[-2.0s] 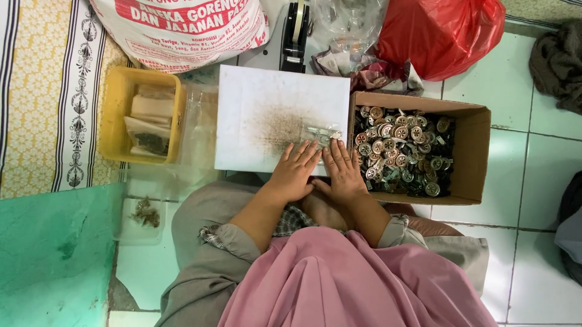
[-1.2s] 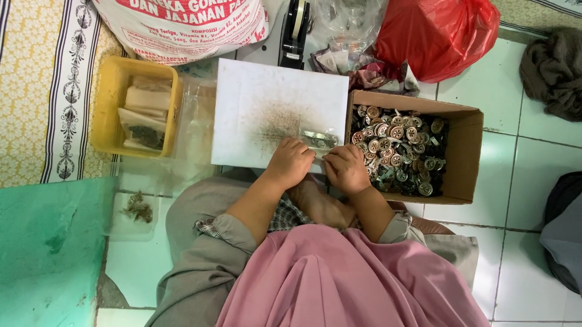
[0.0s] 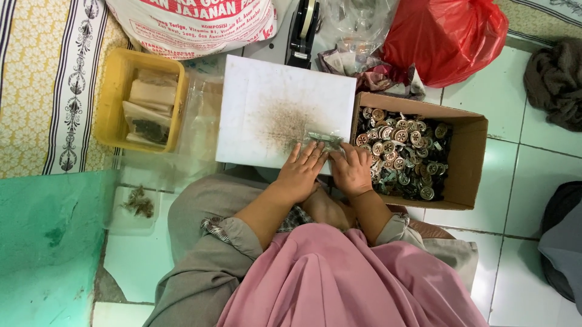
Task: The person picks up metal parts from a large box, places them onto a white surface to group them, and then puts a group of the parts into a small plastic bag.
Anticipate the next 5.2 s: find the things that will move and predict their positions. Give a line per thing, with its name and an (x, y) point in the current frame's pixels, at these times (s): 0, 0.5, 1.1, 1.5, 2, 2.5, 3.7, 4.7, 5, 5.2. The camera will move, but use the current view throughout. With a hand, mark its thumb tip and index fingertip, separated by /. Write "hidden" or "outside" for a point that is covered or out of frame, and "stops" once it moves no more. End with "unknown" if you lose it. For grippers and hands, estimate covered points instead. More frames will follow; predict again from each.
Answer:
small clear plastic bag of metal parts: (323, 139) (322, 137) (320, 135) (323, 129) (329, 124) (327, 118) (334, 122) (330, 126) (331, 125) (334, 124)
left hand: (317, 183)/(326, 152) (318, 183)/(326, 152) (320, 164)/(325, 144) (321, 182)/(329, 145) (325, 179)/(330, 138) (326, 175)/(332, 133) (327, 175)/(339, 139) stops
right hand: (331, 157)/(331, 153) (323, 169)/(330, 149) (329, 159)/(329, 145) (330, 153)/(330, 140) (332, 76)/(328, 73) (323, 47)/(326, 47) (325, 55)/(328, 59) (356, 143)/(351, 136) stops

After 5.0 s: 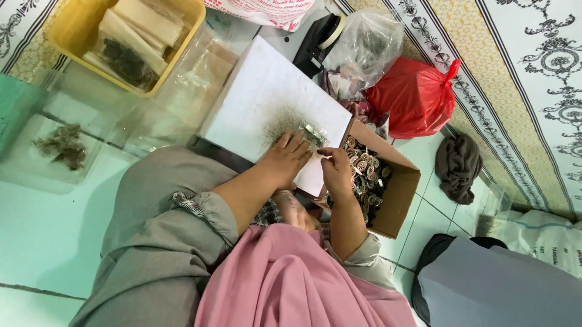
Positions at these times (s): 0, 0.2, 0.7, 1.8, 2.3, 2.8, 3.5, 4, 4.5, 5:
left hand: (293, 187)/(309, 152) (293, 184)/(309, 152) (299, 177)/(308, 149) (312, 147)/(310, 146) (307, 160)/(310, 151) (306, 161)/(310, 151) (315, 138)/(305, 140) (316, 144)/(311, 139) (320, 146)/(311, 146) (319, 153)/(315, 147)
right hand: (323, 162)/(319, 153) (321, 161)/(316, 153) (322, 157)/(317, 151) (320, 158)/(317, 151) (326, 156)/(328, 143) (320, 145)/(332, 142) (321, 139)/(337, 141) (326, 142)/(338, 142) (321, 148)/(337, 142) (325, 143)/(338, 143)

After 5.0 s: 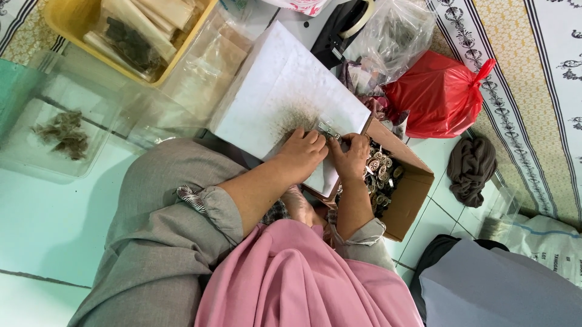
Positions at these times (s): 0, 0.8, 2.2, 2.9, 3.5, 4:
small clear plastic bag of metal parts: (328, 131) (327, 129) (327, 127) (330, 133) (278, 42) outside
left hand: (324, 151)/(321, 144) (327, 141)/(322, 138) (327, 138)/(321, 140) (323, 126)/(323, 122) (270, 28)/(244, 4) outside
right hand: (331, 139)/(344, 140) (328, 139)/(345, 139) (328, 138)/(344, 134) (333, 138)/(340, 133) (292, 43)/(304, 39) outside

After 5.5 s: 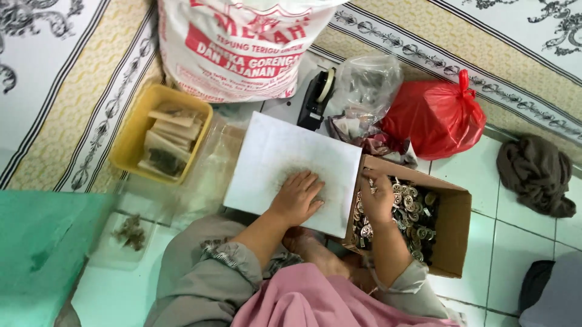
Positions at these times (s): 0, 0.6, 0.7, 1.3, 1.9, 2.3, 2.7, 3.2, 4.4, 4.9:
red and pink cloth rag: (382, 145) (370, 140) (379, 140) (408, 251) (345, 244) (320, 248) (327, 256) (323, 243) (318, 248) (312, 243)
left hand: (322, 202)/(323, 183) (325, 197)/(322, 180) (326, 199)/(322, 182) (338, 215)/(338, 204) (364, 263)/(359, 260) (335, 237)/(334, 232) (333, 242)/(339, 258) (339, 261)/(338, 266) (376, 291)/(371, 297) (368, 285)/(364, 291)
right hand: (363, 178)/(363, 175) (370, 139)/(370, 137) (380, 142)/(381, 136) (393, 315)/(399, 320) (354, 258)/(355, 242) (341, 262)/(345, 250) (386, 283)/(383, 261) (378, 276)/(370, 265) (372, 281)/(363, 280) (376, 287)/(372, 271)

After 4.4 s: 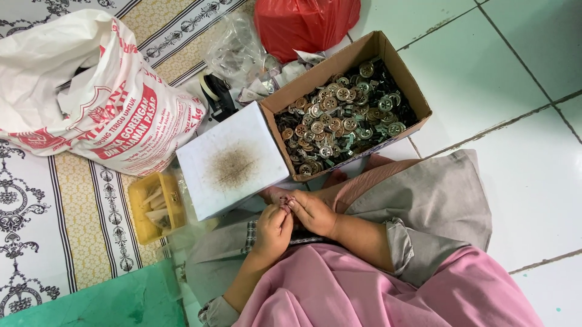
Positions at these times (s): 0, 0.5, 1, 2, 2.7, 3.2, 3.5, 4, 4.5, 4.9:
red and pink cloth rag: (286, 203) (285, 203) (291, 201) (304, 156) (276, 82) stops
left hand: (292, 209)/(292, 216) (288, 208)/(288, 215) (293, 212)/(291, 215) (253, 174)/(247, 163) (227, 219)/(229, 192) (230, 277)/(234, 277) (300, 207)/(308, 199) (327, 184)/(324, 167) (321, 146)/(323, 136) (321, 146)/(322, 136)
right hand: (290, 202)/(289, 206) (286, 206)/(276, 196) (286, 198)/(290, 209) (279, 164)/(268, 151) (262, 107)/(257, 99) (308, 149)/(305, 141) (326, 171)/(328, 169) (326, 147)/(325, 141) (338, 119)/(334, 115) (336, 124)/(331, 120)

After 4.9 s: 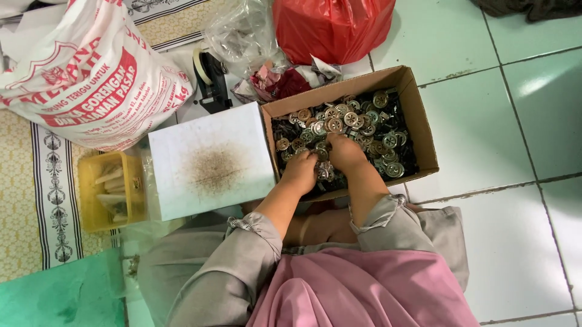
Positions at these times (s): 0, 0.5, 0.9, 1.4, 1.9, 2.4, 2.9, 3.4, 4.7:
round metal part: hidden (272, 172) (228, 175) (227, 168) (218, 172) (222, 175) stops
round metal part: hidden hidden hidden hidden hidden hidden hidden (285, 175) (231, 183)
left hand: (313, 169)/(316, 158) (261, 179)/(260, 172) (213, 184)/(209, 179) (218, 177)/(216, 172) (238, 181)/(237, 172) (313, 169)/(314, 160) (311, 167)/(313, 163) (280, 186)/(279, 168) (235, 195)/(229, 186)
right hand: (334, 151)/(330, 144) (278, 178)/(278, 168) (234, 178)/(233, 171) (226, 172)/(224, 169) (248, 175)/(245, 170) (331, 160)/(331, 151) (327, 161)/(331, 150) (293, 176)/(294, 169) (239, 188)/(236, 182)

